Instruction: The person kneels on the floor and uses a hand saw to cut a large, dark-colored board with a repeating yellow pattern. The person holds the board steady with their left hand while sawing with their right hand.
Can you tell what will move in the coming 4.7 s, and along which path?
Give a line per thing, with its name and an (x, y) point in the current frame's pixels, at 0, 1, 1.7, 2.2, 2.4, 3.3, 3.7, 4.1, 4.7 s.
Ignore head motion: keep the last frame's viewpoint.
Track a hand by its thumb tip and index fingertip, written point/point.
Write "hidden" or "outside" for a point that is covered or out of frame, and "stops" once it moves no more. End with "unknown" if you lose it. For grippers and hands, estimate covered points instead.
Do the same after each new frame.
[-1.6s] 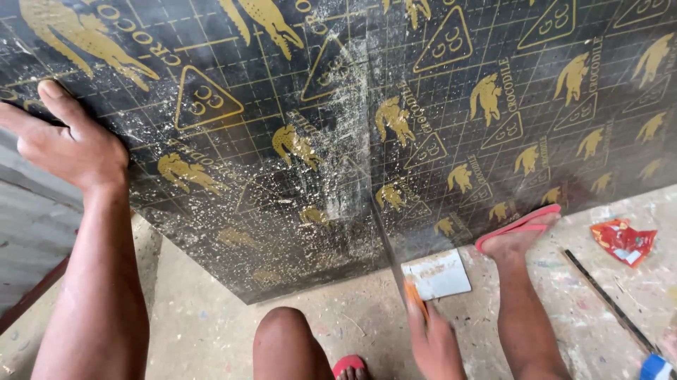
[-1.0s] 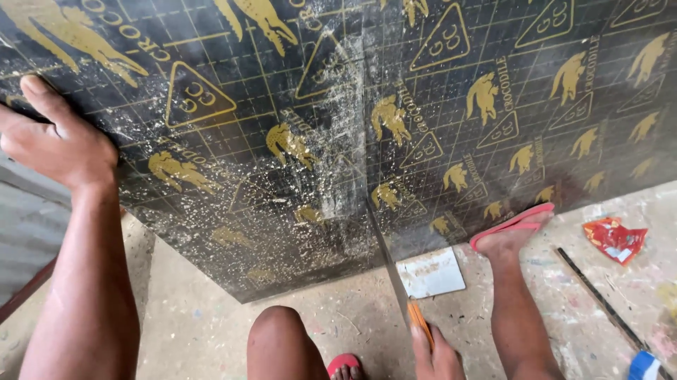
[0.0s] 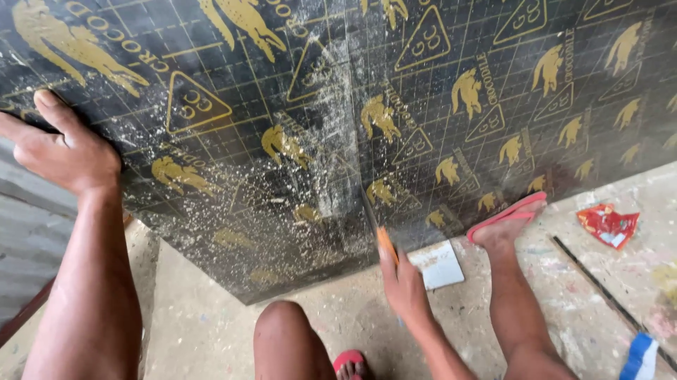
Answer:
hand saw with orange handle: (383, 234) (392, 253) (383, 233) (398, 274) (379, 223) (382, 241) (407, 305) (392, 276) (380, 227)
left hand: (38, 97)/outside (33, 97)/outside (37, 98)/outside (30, 97)/outside (30, 99)/outside (38, 98)/outside (30, 101)/(5, 104) (31, 99)/outside (35, 102)/outside
right hand: (546, 215)/(513, 212) (540, 211)/(524, 210) (549, 215)/(540, 200) (469, 236)/(527, 222) (471, 232)/(527, 217) (547, 213)/(515, 210) (527, 217)/(514, 214) (543, 207)/(515, 208) (535, 209)/(538, 203)

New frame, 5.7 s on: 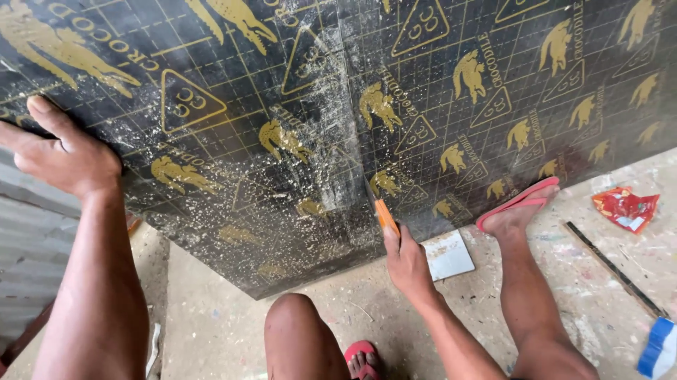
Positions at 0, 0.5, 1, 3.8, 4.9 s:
hand saw with orange handle: (382, 210) (386, 226) (414, 291) (387, 224) (398, 246)
left hand: (31, 101)/outside (27, 105)/(15, 109) unknown
right hand: (544, 200)/(580, 172) (560, 196)/(546, 187) (503, 221)/(549, 208) (538, 202)/(576, 182) (557, 192)/(528, 184)

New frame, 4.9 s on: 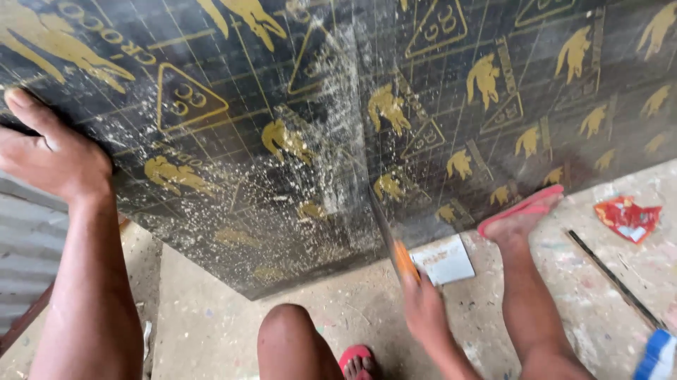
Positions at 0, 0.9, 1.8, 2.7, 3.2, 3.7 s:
hand saw with orange handle: (397, 247) (416, 298) (392, 225) (402, 265) (381, 213) (380, 214)
left hand: (7, 93)/outside (12, 90)/outside (5, 90)/outside (5, 94)/outside outside outside/(1, 108)
right hand: (562, 198)/(530, 188) (565, 201)/(531, 203) (556, 201)/(540, 207) (541, 208)/(534, 200) (507, 226)/(564, 201) (494, 233)/(553, 212)

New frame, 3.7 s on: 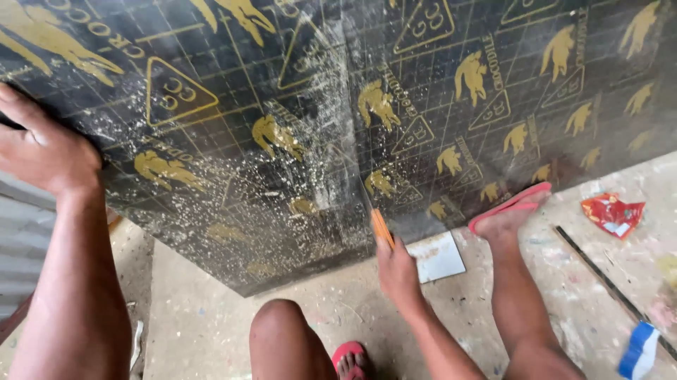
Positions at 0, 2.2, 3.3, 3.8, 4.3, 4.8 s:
hand saw with orange handle: (377, 217) (408, 260) (376, 222) (380, 232) (402, 289) (407, 309)
left hand: (9, 96)/(13, 110) (33, 97)/(15, 103) unknown
right hand: (487, 235)/(543, 214) (480, 230)/(500, 234) (384, 248)/(388, 253) (386, 254)/(382, 252) (401, 284)/(399, 284) (420, 331)/(412, 330)

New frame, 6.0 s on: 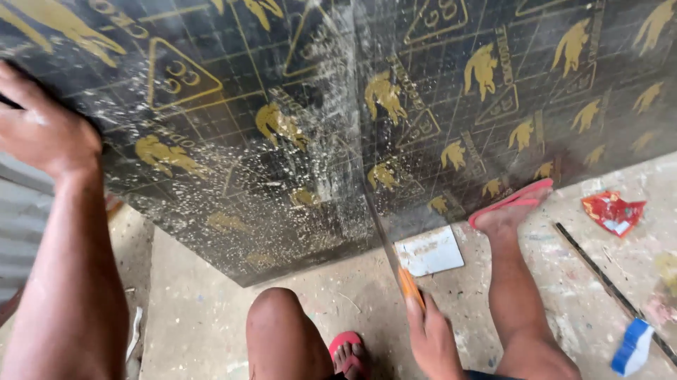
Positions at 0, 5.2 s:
hand saw with orange handle: (400, 270) (378, 223)
right hand: (413, 301)/(407, 301) (387, 250)/(382, 252)

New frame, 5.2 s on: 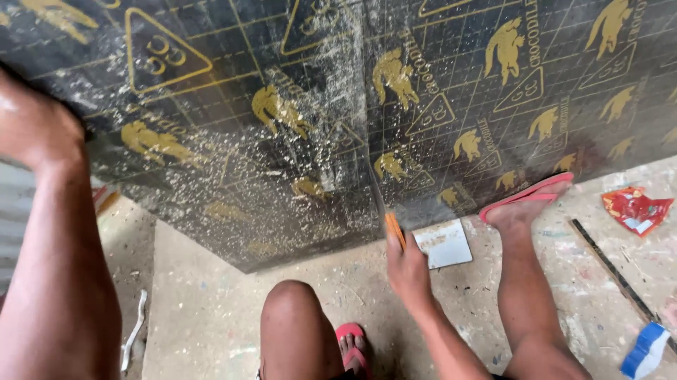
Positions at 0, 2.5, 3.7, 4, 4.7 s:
hand saw with orange handle: (389, 220) (415, 288) (408, 273) (393, 224) (403, 254)
right hand: (398, 249)/(393, 251) (431, 327)/(426, 323) (418, 301)/(415, 303) (399, 248)/(401, 243) (418, 285)/(409, 274)

